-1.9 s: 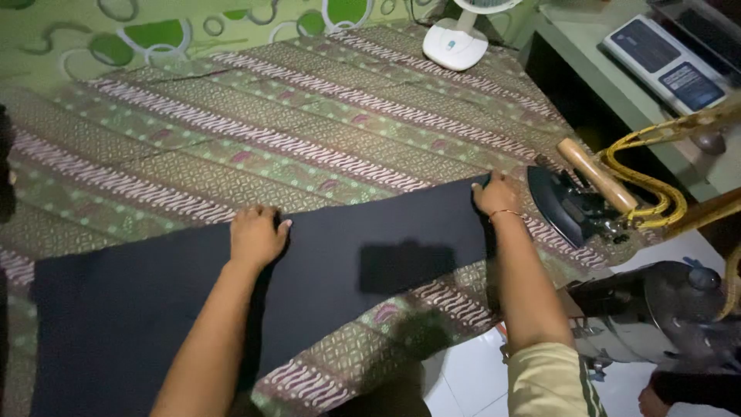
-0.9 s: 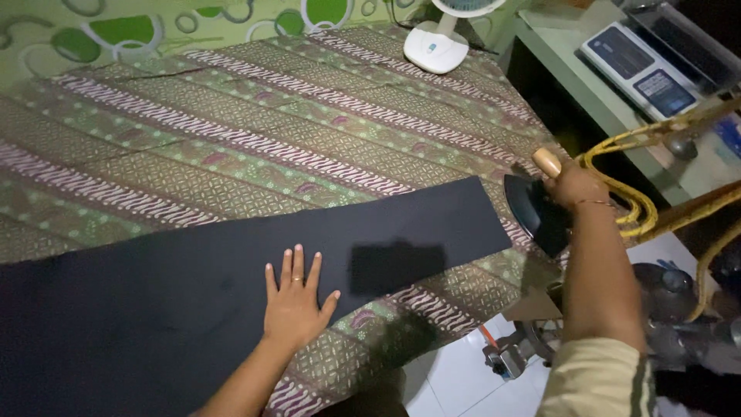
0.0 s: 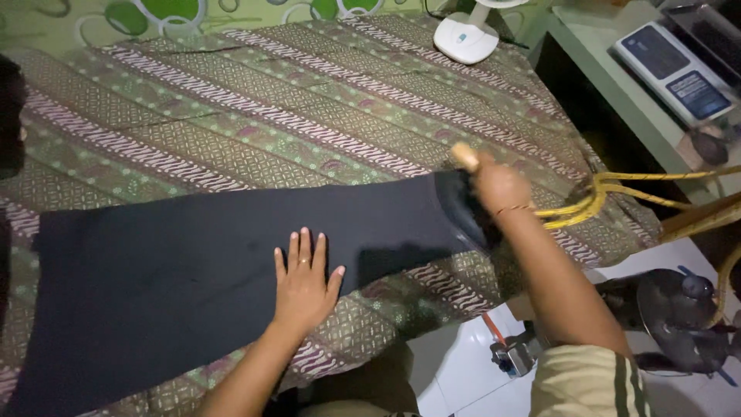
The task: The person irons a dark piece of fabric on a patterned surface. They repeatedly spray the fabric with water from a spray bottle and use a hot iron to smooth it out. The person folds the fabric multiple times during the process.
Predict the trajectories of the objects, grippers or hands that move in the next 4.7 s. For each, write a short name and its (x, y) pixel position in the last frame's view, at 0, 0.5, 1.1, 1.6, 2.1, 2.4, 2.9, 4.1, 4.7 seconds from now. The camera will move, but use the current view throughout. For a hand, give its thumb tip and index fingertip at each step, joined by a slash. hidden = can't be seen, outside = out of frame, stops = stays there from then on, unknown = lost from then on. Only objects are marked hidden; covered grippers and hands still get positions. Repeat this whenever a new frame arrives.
steam iron with wooden handle: (472, 203) (450, 213) (369, 196) (424, 209) (468, 202) (407, 223) (283, 232) (180, 234) (392, 236)
left hand: (341, 271)/(322, 237) (336, 283)/(310, 248) (327, 297)/(295, 263) (304, 300)/(270, 267) (247, 333)/(193, 300) (226, 314)/(194, 295) (81, 255)/(66, 260) (59, 318)/(46, 326) (77, 285)/(70, 292)
right hand: (486, 166)/(486, 168) (453, 198)/(453, 182) (358, 166)/(362, 157) (425, 186)/(430, 171) (471, 175)/(482, 168) (407, 205)/(409, 190) (275, 196)/(278, 193) (141, 201)/(140, 195) (393, 219)/(395, 199)

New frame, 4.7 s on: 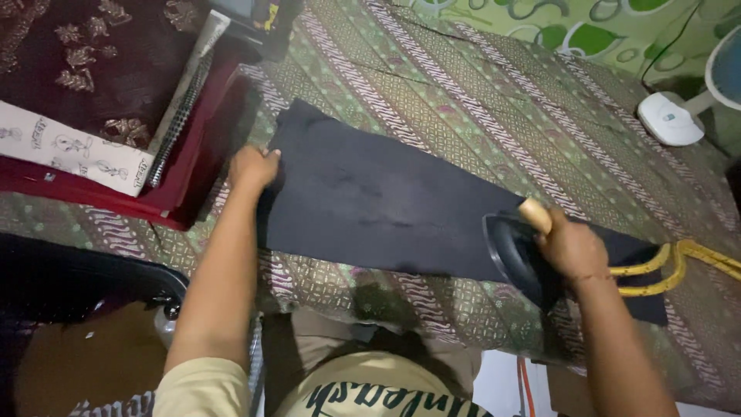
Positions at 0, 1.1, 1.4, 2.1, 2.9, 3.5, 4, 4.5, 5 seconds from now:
steam iron with wooden handle: (533, 253) (451, 225) (488, 242) (329, 205) (494, 245) (392, 200) (565, 269) (580, 266) (562, 217)
left hand: (275, 157)/(264, 159) (244, 212)/(228, 203) (238, 217)/(226, 201) (233, 189)/(225, 164) (286, 148)/(270, 141) (269, 116)/(250, 114) (381, 152)/(365, 133) (407, 162)/(402, 144) (445, 163)/(446, 140)
right hand: (543, 239)/(552, 223) (461, 198)/(461, 190) (497, 229)/(507, 218) (316, 168)/(320, 164) (497, 228)/(501, 221) (368, 168)/(369, 166) (566, 255)/(568, 250) (574, 257)/(576, 249) (561, 199)/(559, 186)

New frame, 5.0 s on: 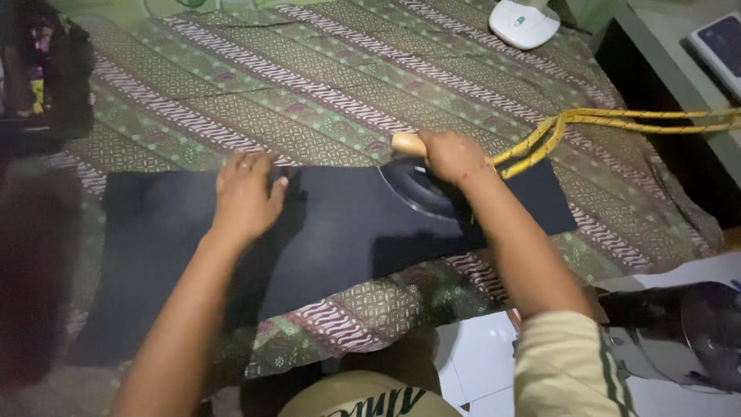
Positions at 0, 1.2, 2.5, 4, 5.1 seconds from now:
steam iron with wooden handle: (431, 177) (592, 168) stops
dark fabric trousers: (318, 234) (318, 234) (305, 239) (286, 247) (286, 247)
clear spray bottle with black nozzle: hidden hidden hidden outside (343, 272)
left hand: (283, 184)/(274, 159) (378, 251)/(372, 218) (79, 233)/(44, 210) outside (326, 240)/(278, 193)
right hand: (430, 156)/(425, 143) (544, 208)/(570, 210) (348, 285)/(343, 267) (149, 379)/(140, 377) (320, 277)/(298, 233)

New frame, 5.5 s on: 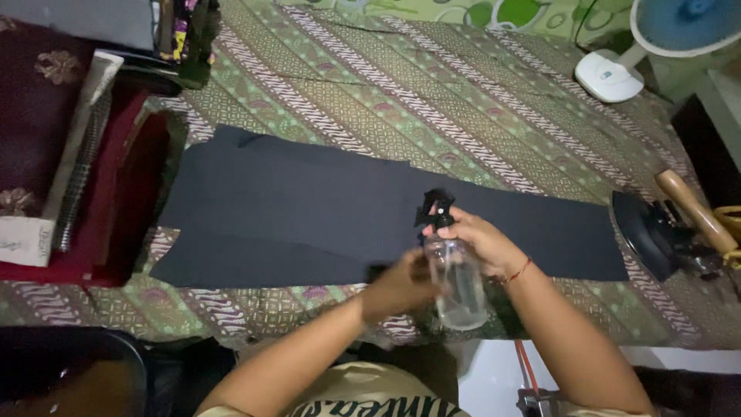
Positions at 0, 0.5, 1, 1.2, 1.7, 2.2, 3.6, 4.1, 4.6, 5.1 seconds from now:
clear spray bottle with black nozzle: (454, 269) (412, 257) (366, 231) (401, 235) (505, 285) (551, 289) (480, 263) (346, 219) (327, 184) (320, 55)
left hand: (447, 290)/(432, 255) (405, 293)/(387, 251) (234, 258)/(211, 236) (247, 252)/(222, 227) (347, 254)/(337, 224) (405, 280)/(396, 259) (317, 276)/(312, 260) (262, 279)/(245, 262) (263, 274)/(256, 263) (260, 276)/(258, 271)
right hand: (443, 230)/(434, 214) (388, 234)/(389, 225) (342, 209)/(339, 199) (378, 212)/(380, 191) (487, 253)/(481, 243) (544, 256)/(556, 241) (464, 237)/(454, 230) (316, 203)/(307, 198) (294, 180)/(283, 166) (316, 28)/outside

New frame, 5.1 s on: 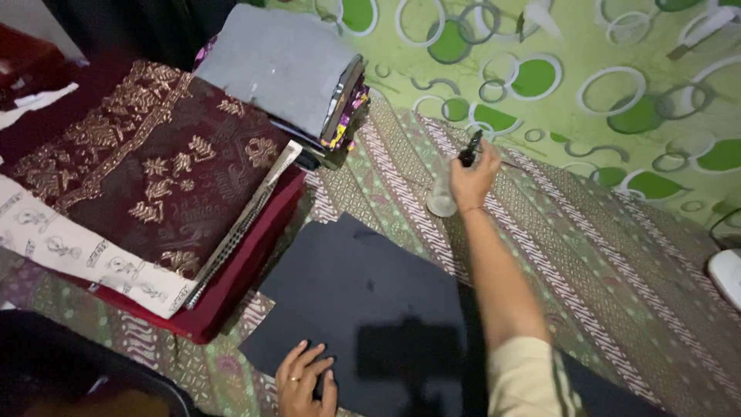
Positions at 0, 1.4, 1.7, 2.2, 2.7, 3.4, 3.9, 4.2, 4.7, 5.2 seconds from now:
steam iron with wooden handle: hidden outside outside outside outside (553, 349) (513, 342) (505, 380) outside outside
dark fabric trousers: (417, 342) (417, 342) (417, 342) (417, 342) (448, 355) (459, 366) (452, 361) (456, 370) (475, 368) (485, 383)
clear spray bottle with black nozzle: (452, 181) (465, 195) stops
left hand: (331, 375)/(330, 368) outside/(469, 407) outside/(460, 409) outside/(464, 415) (451, 368)/(454, 369) (416, 311)/(417, 318) (410, 283)/(410, 281) (412, 267)/(410, 263) (434, 286)/(431, 282) (470, 345)/(472, 342)
right hand: (456, 159)/(481, 137) outside outside outside outside (554, 315)/(558, 308) (513, 308)/(517, 301) (510, 354)/(514, 343) (403, 393)/(397, 390) outside

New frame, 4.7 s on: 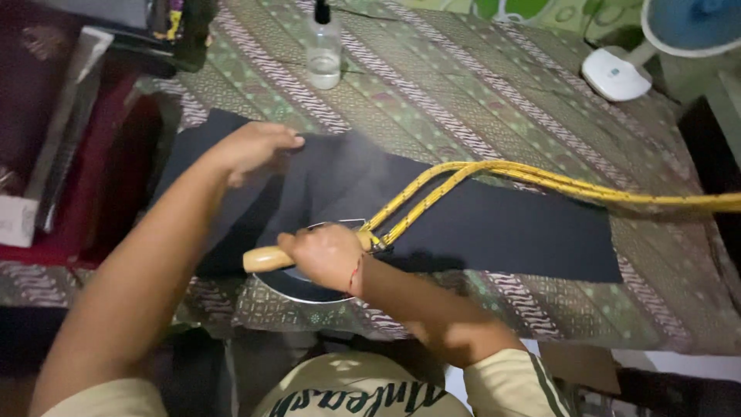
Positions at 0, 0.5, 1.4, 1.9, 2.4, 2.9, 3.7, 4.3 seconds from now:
steam iron with wooden handle: (313, 264) (462, 251) (473, 185) (558, 219) (619, 190) (619, 190) (611, 194) (613, 204)
left hand: (302, 143)/(304, 143) (344, 184)/(348, 182) (403, 283)/(404, 271) (412, 273)/(415, 258) (410, 270)/(414, 254) (422, 275)/(421, 260) (415, 277)/(420, 260) (397, 275)/(400, 264)
right hand: (300, 248)/(294, 247) (457, 237)/(459, 226) (480, 158)/(483, 156) (574, 199)/(576, 186) (622, 272)/(632, 281) (586, 263)/(613, 276) (626, 182)/(639, 167) (634, 186)/(640, 168)

